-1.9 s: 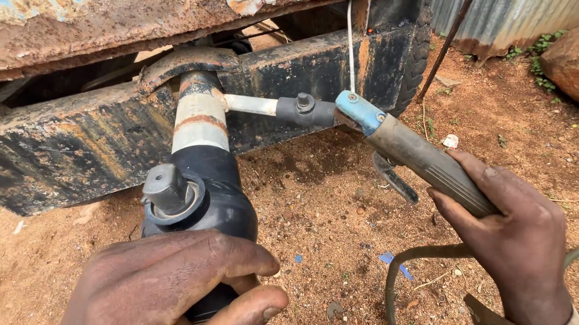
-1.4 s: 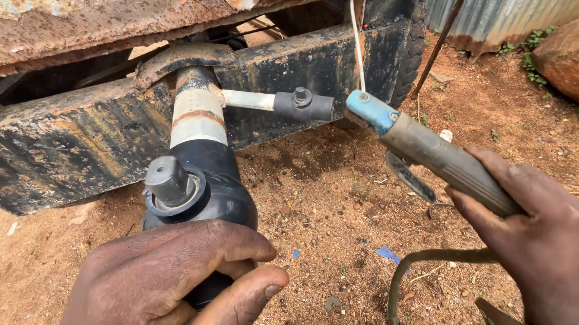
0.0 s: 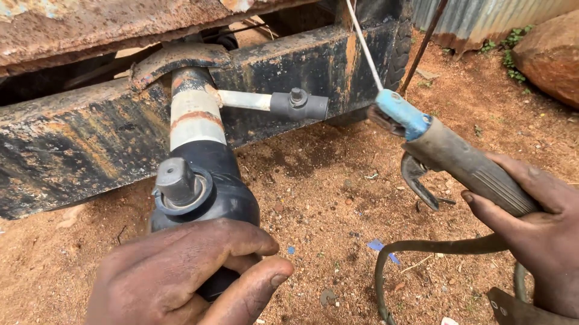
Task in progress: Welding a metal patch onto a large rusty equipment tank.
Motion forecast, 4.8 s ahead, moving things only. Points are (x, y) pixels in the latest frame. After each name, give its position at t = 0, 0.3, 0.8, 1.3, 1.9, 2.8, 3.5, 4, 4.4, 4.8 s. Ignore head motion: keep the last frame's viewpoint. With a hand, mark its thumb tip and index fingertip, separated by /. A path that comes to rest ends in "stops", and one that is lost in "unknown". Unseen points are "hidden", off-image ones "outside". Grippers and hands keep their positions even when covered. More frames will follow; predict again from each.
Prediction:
blue-tipped electrode holder with welding rod: (448, 153) (462, 160) (433, 156) (436, 155) (429, 161) (430, 158) (432, 153) (427, 152) (424, 151) (421, 149)
left hand: (285, 270)/(266, 253) (285, 264)/(265, 241) (274, 253)/(263, 251) (276, 255)/(262, 253) (274, 252)/(263, 248) (268, 251)/(262, 245) (265, 248)/(256, 243) (263, 249)/(254, 245) (258, 250)/(252, 246) (258, 251)/(249, 246)
right hand: (470, 199)/(485, 158) (483, 208)/(503, 163) (458, 205)/(480, 163) (462, 206)/(483, 162) (454, 210)/(477, 164) (455, 208)/(478, 163) (455, 205)/(476, 160) (452, 203)/(474, 158) (447, 201)/(467, 155) (444, 198)/(466, 153)

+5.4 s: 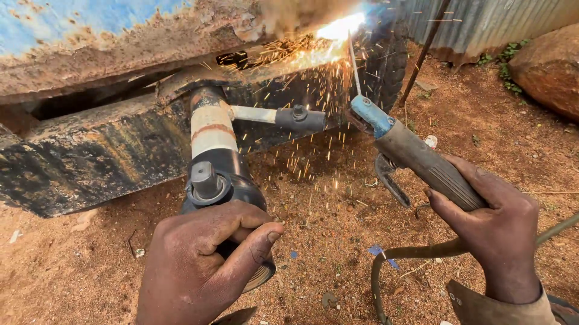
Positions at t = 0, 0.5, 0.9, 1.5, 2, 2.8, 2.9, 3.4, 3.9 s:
blue-tipped electrode holder with welding rod: (413, 153) (411, 151) (411, 150) (404, 145) (404, 146) (401, 142) (401, 143) (401, 141) (435, 120)
right hand: (432, 195)/(449, 156) (432, 194)/(449, 155) (431, 193)/(448, 154) (423, 187)/(440, 148) (423, 187)/(438, 148) (419, 183)/(435, 147) (418, 183)/(437, 146) (419, 181)/(438, 146) (439, 168)/(449, 138)

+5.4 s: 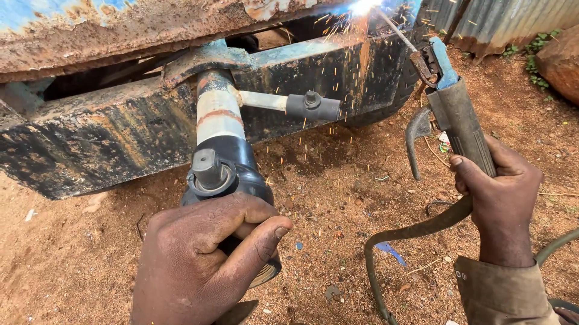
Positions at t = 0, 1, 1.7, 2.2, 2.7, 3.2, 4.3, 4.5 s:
blue-tipped electrode holder with welding rod: (453, 108) (444, 110) (443, 99) (514, 151) (550, 214) (513, 106) (505, 57) (500, 57)
left hand: (283, 229)/(274, 226) (283, 226)/(271, 224) (286, 227)/(273, 225) (305, 262)/(287, 249) (302, 236)/(295, 237) (444, 207)/(425, 214) (477, 181)/(471, 180) (487, 174)/(480, 173)
right hand: (454, 159)/(467, 130) (446, 159)/(459, 131) (443, 152)/(452, 128) (515, 215)/(541, 197) (567, 278)/outside (563, 158)/outside (538, 107)/(560, 73) (531, 107)/(555, 77)

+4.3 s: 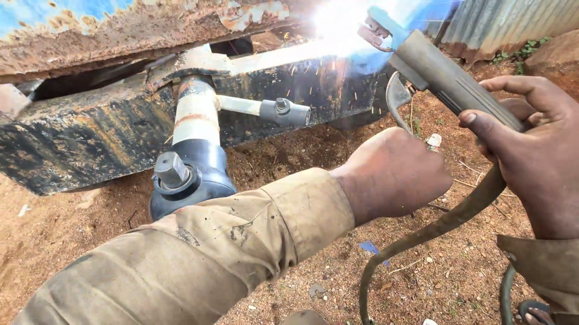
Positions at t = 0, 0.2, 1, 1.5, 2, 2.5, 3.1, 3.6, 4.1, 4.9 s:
blue-tipped electrode holder with welding rod: (434, 69) (431, 68) (429, 73) (427, 75) (428, 76) (424, 78) (420, 78) (414, 77) stops
left hand: (416, 184)/(412, 183) (423, 178)/(419, 177) (412, 144)/(394, 151) (407, 150)/(392, 152) (406, 154)/(388, 151) (405, 152)/(384, 147) (394, 154)/(381, 150) (395, 149)/(374, 143) (393, 150)/(372, 139) (393, 152)/(366, 141)
right hand: (463, 116)/(483, 84) (459, 115)/(480, 87) (452, 118)/(464, 95) (450, 120)/(463, 96) (448, 122)/(463, 99) (442, 124)/(456, 105) (439, 125)/(451, 106) (433, 121)/(446, 101) (433, 125)/(446, 105) (432, 126)/(446, 106)

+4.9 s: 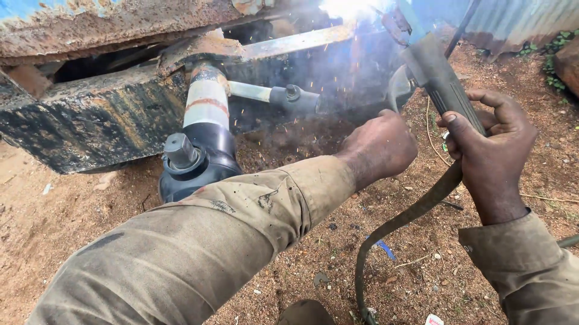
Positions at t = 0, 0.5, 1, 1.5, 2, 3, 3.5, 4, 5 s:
blue-tipped electrode holder with welding rod: (431, 67) (437, 66) (436, 70) (438, 69) (440, 70) (439, 68) (443, 61) (447, 59) (439, 55)
left hand: (407, 141)/(380, 130) (405, 139)/(383, 126) (399, 140)/(382, 124) (403, 138)/(384, 124) (399, 134)/(385, 124) (397, 138)/(388, 123) (410, 142)/(396, 97) (413, 143)/(400, 93) (411, 142)/(393, 93)
right hand: (450, 115)/(465, 94) (448, 112)/(459, 95) (443, 114)/(447, 103) (441, 115)/(444, 105) (441, 115)/(444, 106) (444, 112)/(446, 103) (453, 104)/(451, 96) (456, 101)/(453, 93) (448, 98)/(447, 90)

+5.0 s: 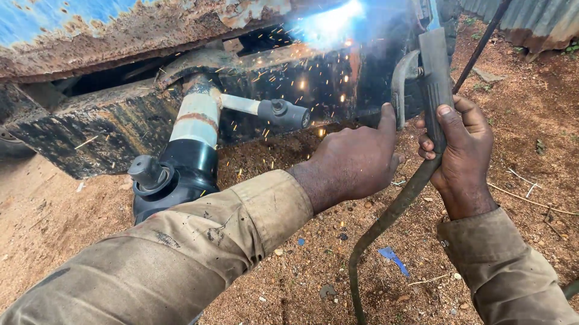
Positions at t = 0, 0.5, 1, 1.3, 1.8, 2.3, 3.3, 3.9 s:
blue-tipped electrode holder with welding rod: (433, 61) (425, 62) (419, 61) (417, 61) (413, 64) (414, 67) (407, 67) (405, 66)
left hand: (395, 160)/(378, 106) (388, 158)/(371, 106) (384, 155)/(368, 104) (386, 155)/(368, 104) (376, 155)/(365, 110) (375, 153)/(367, 108) (385, 182)/(380, 182) (386, 180)/(380, 180)
right hand: (443, 108)/(445, 99) (433, 109)/(436, 99) (429, 106)/(431, 96) (428, 106)/(430, 98) (422, 110)/(429, 98) (422, 112)/(432, 99) (412, 108)/(419, 100) (410, 107)/(413, 100)

